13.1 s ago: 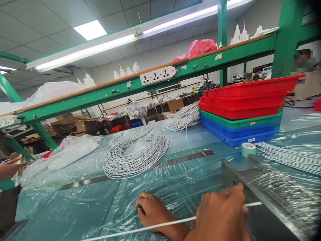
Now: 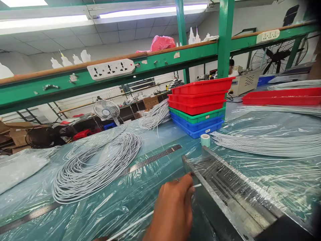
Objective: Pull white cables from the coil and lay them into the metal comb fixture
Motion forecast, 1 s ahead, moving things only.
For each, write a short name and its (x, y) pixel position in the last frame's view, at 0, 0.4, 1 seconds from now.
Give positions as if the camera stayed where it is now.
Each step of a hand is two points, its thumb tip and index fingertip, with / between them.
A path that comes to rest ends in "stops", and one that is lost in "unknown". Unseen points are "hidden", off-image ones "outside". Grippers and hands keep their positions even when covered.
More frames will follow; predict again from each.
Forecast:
white cable: (138, 222) (114, 240) outside
left hand: (190, 186)/(192, 197) (189, 195)/(192, 197) (190, 198)/(193, 199)

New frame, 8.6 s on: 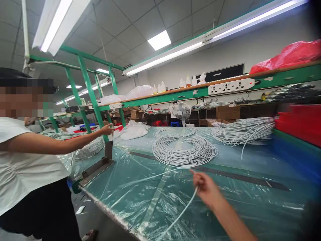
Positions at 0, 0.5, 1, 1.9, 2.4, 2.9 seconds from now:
white cable: (181, 214) (215, 210) (177, 164) hidden hidden hidden
white cable: hidden hidden hidden hidden (217, 199) (239, 217)
right hand: (192, 173)/(192, 172) (226, 159)/(227, 159) (204, 145)/(203, 143) (181, 194)/(177, 193) unknown

